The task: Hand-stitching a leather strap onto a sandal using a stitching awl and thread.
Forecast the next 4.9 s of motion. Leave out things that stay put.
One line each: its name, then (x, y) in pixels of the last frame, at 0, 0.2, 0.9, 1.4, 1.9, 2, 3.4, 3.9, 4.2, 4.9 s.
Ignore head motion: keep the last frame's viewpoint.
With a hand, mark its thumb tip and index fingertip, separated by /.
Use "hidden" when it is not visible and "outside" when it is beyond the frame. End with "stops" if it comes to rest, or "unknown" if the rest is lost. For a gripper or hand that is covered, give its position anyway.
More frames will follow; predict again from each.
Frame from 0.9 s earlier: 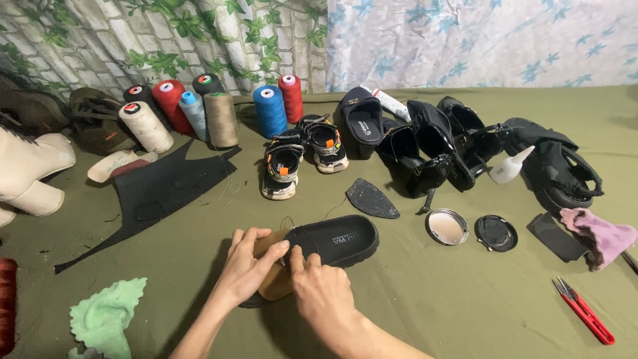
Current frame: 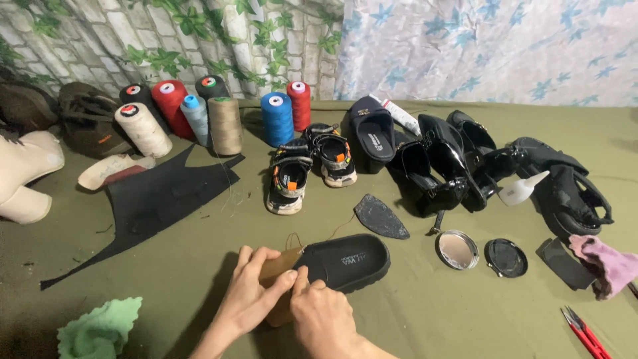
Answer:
black slide sandal with tan leather strap: (317, 273) (317, 272) (311, 288) (336, 280) (412, 272) (408, 271) (389, 275) (384, 282) (378, 290) (374, 291)
wooden-handled stitching awl: hidden hidden (308, 299) (342, 292) (393, 301) (394, 304) (396, 312) (399, 308) (395, 303) hidden
left hand: (292, 274)/(282, 263) (290, 274)/(282, 263) (309, 285)/(280, 256) (283, 270)/(311, 250) (338, 274)/(374, 252) (335, 275)/(371, 254) (340, 277)/(351, 258) (345, 279)/(353, 260) (346, 282)/(353, 265) (328, 281)/(345, 266)
right hand: (309, 306)/(305, 267) (308, 305)/(304, 268) (313, 293)/(323, 293) (346, 308)/(341, 280) (396, 314)/(394, 280) (397, 315)/(393, 281) (400, 296)/(373, 289) (400, 301)/(386, 280) (395, 292)/(376, 288) (382, 286)/(373, 292)

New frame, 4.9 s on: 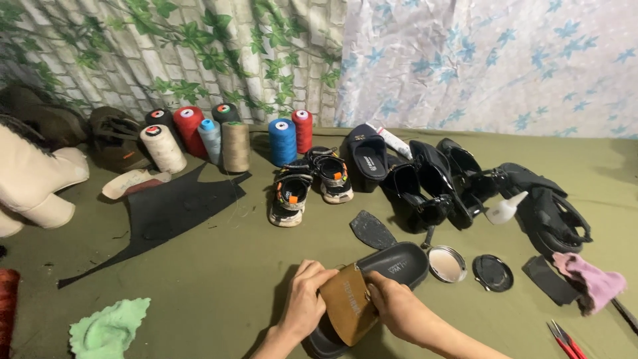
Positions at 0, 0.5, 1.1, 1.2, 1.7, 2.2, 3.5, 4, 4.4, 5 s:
black slide sandal with tan leather strap: (363, 293) (364, 285) (363, 277) (363, 278) (365, 280) (377, 314) (370, 291) (365, 293) (362, 292) (368, 300)
wooden-handled stitching awl: hidden hidden hidden hidden (376, 307) hidden (371, 321) (369, 300) (372, 326) (373, 325)
left hand: (320, 283)/(337, 269) (318, 284)/(337, 272) (336, 276)/(339, 276) (339, 278)/(340, 269) (325, 271)/(335, 261) (336, 332)/(337, 327) (306, 298)/(335, 279) (305, 295)/(334, 280) (308, 293)/(328, 276) (301, 313)/(332, 291)
right hand: (369, 285)/(361, 292) (374, 281)/(365, 288) (367, 279)/(361, 284) (370, 278)/(359, 279) (375, 291)/(360, 287) (365, 335)/(368, 305) (368, 324)/(364, 304) (378, 301)/(380, 287) (372, 318)/(356, 321) (366, 326)/(345, 313)

